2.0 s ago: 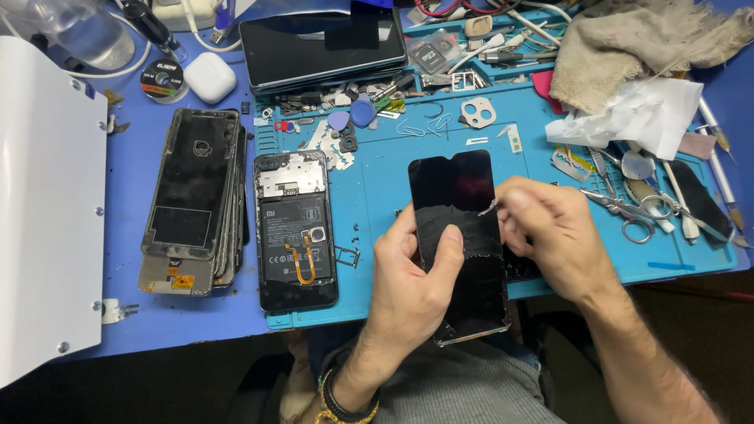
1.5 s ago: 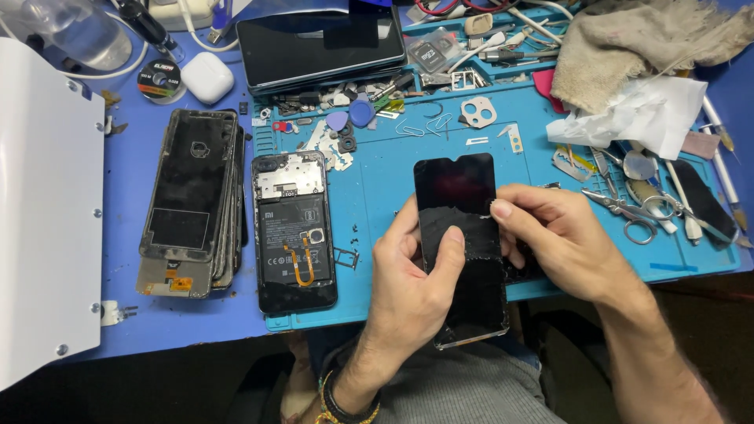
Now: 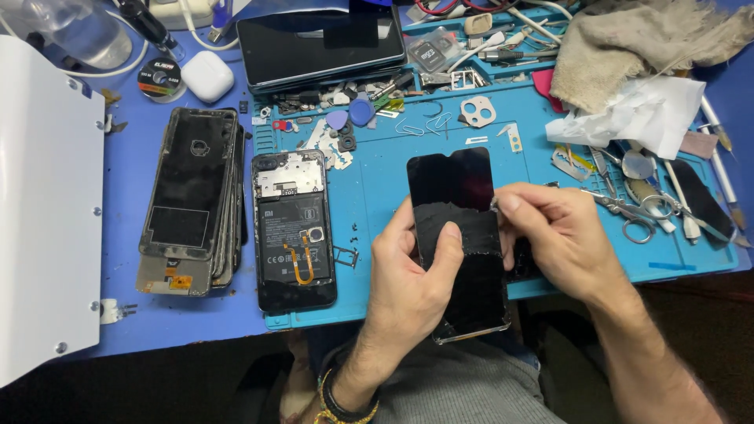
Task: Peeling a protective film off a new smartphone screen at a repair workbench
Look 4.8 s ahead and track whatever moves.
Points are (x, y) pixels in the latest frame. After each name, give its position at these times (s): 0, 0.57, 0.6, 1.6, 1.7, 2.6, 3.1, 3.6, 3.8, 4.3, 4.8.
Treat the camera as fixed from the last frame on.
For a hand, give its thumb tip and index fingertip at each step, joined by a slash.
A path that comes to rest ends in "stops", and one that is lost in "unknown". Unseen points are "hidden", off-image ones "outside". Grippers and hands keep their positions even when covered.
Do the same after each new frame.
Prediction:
black smartphone screen with notch: (459, 245) (459, 246) (458, 246) (455, 244) (454, 244) (427, 239) stops
small scrap of clear film: (495, 204) (496, 205) (498, 206) hidden hidden (458, 169) (460, 166) (461, 167) (460, 166) (462, 166) (464, 175)
left hand: (456, 226)/(455, 224) (456, 227)/(459, 218) (455, 228)/(459, 219) (447, 225)/(450, 215) (447, 225)/(450, 211) (402, 221)/(410, 207) stops
right hand: (502, 197)/(498, 230) (503, 200)/(491, 233) (507, 199)/(492, 231) (512, 190)/(495, 209) (510, 191)/(493, 199) (479, 176)/(465, 163) (483, 176)/(472, 183) (498, 175)/(497, 166) (489, 170)/(488, 167) (480, 167)/(474, 159) (471, 180)/(476, 174)

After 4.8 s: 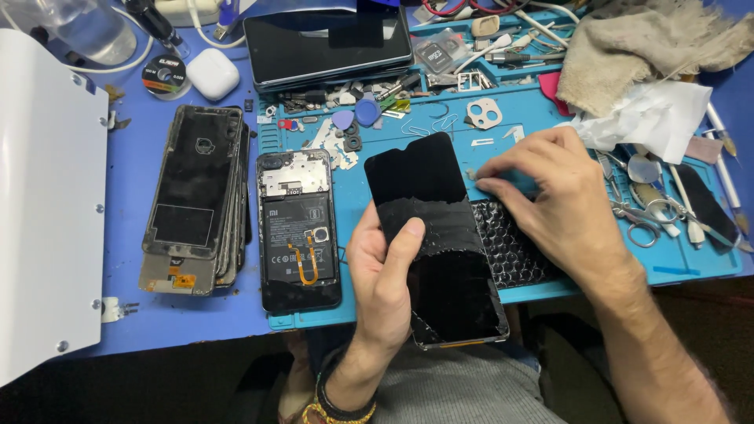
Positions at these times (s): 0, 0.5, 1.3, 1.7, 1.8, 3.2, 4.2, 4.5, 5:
black smartphone screen with notch: (439, 240) (440, 240) (441, 240) (458, 246) (459, 245) (504, 242) (500, 245) stops
left hand: (416, 222)/(422, 205) (418, 222)/(425, 202) (419, 222)/(426, 201) (444, 230)/(448, 213) (447, 229)/(452, 213) (467, 217)/(476, 195) (476, 201)/(482, 195) (492, 197)/(487, 196) (487, 201)/(481, 200)
right hand: (479, 180)/(484, 175) (602, 153)/(556, 135) (551, 171)/(571, 131) (538, 188)/(532, 176) (561, 204)/(549, 169) (531, 201)/(505, 179) (521, 196)/(489, 177) stops

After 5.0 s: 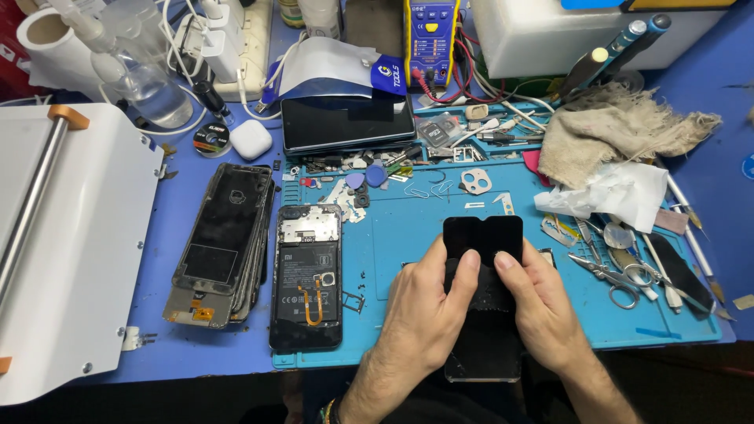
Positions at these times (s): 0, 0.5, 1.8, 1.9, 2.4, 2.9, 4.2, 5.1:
left hand: (472, 255)/(469, 255) (468, 258)/(469, 248) (479, 258)/(463, 284) (473, 253)/(460, 279) (476, 257)/(457, 288) (470, 251)/(455, 277) (456, 254)/(453, 279) (449, 253)/(449, 281)
right hand: (501, 255)/(473, 237) (498, 257)/(471, 243) (512, 250)/(492, 246) (514, 251)/(494, 245) (512, 252)/(493, 248) (517, 251)/(501, 248) (516, 246)/(503, 249) (524, 246)/(511, 246)

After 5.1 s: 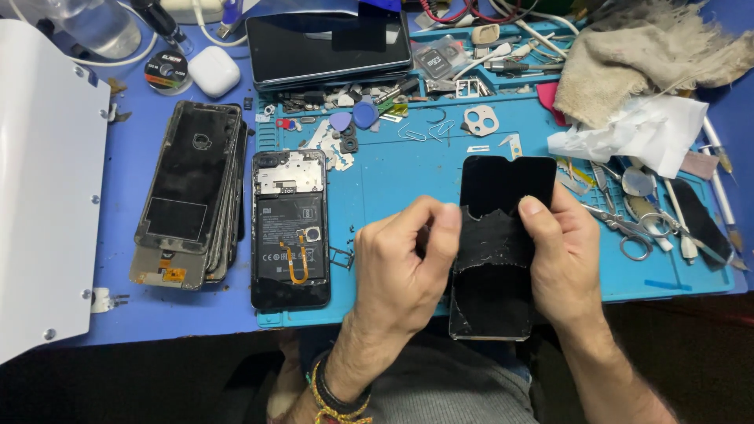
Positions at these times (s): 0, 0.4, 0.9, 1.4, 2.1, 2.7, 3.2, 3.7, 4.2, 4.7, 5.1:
left hand: (450, 206)/(448, 237) (460, 203)/(454, 232) (484, 215)/(451, 233) (457, 209)/(458, 220) (465, 207)/(459, 225) (441, 206)/(461, 193) (437, 197)/(463, 211) (467, 211)/(470, 211) (466, 208)/(467, 221) (468, 206)/(460, 231) (465, 222)/(471, 220)
right hand: (533, 196)/(518, 196) (529, 193)/(513, 189) (520, 199)/(501, 186) (520, 198)/(503, 189) (525, 198)/(506, 191) (541, 196)/(525, 185) (539, 198)/(520, 188) (534, 197)/(517, 183) (534, 199)/(517, 199) (528, 203)/(510, 192) (536, 195)/(519, 183)

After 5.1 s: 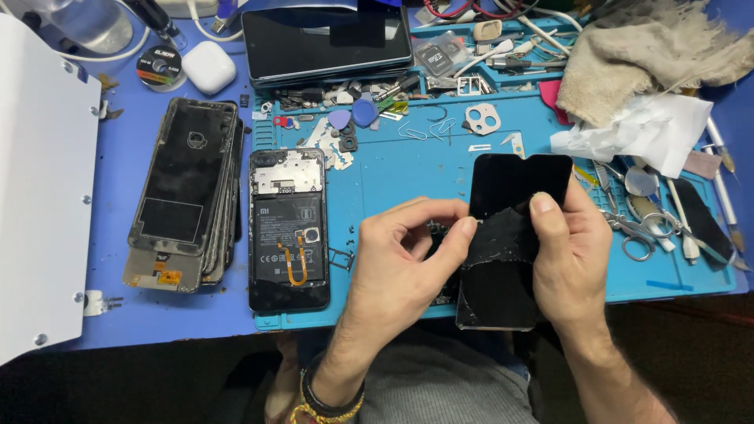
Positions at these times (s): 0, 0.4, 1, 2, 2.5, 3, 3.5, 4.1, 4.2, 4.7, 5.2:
black smartphone screen with notch: (509, 241) (508, 244) (508, 240) (506, 241) (504, 241) (586, 224) (574, 228) (568, 229) (567, 230) (502, 237) (494, 238)
left hand: (469, 223)/(475, 222) (482, 213)/(473, 235) (485, 219)/(471, 224) (482, 228)/(461, 213) (427, 209)/(442, 213) (484, 192)/(467, 212) (466, 188)/(474, 176) (454, 199)/(464, 194) (458, 195)/(456, 199) (492, 247)/(484, 210) (487, 248)/(474, 185)
right hand: (541, 195)/(522, 183) (540, 198)/(521, 181) (542, 197)/(522, 183) (536, 195)/(520, 178) (535, 196)/(519, 183) (634, 189)/(628, 208) (621, 191)/(601, 199) (616, 189)/(604, 217) (613, 192)/(603, 213) (545, 193)/(525, 172) (485, 218)/(514, 168)

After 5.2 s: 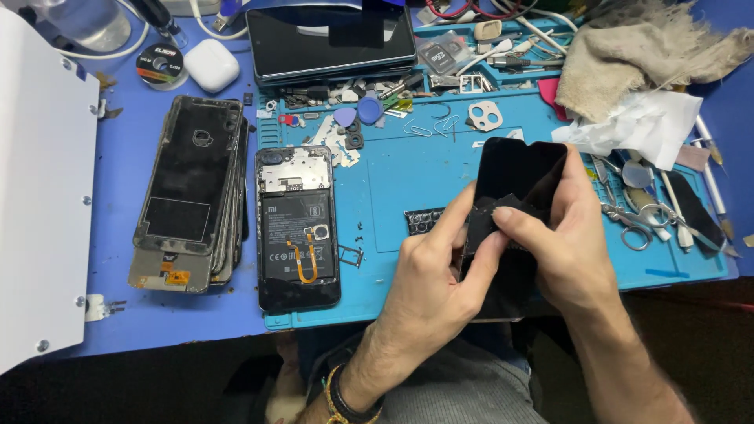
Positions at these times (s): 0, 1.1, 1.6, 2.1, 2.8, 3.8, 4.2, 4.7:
left hand: (501, 239)/(486, 178) (506, 241)/(504, 209) (505, 245)/(503, 196) (505, 244)/(500, 192) (506, 245)/(504, 203) (506, 247)/(501, 191) (503, 245)/(505, 209) (506, 247)/(502, 200)
right hand: (497, 210)/(523, 162) (503, 203)/(523, 166) (507, 202)/(524, 171) (513, 202)/(520, 162) (502, 202)/(516, 161) stops

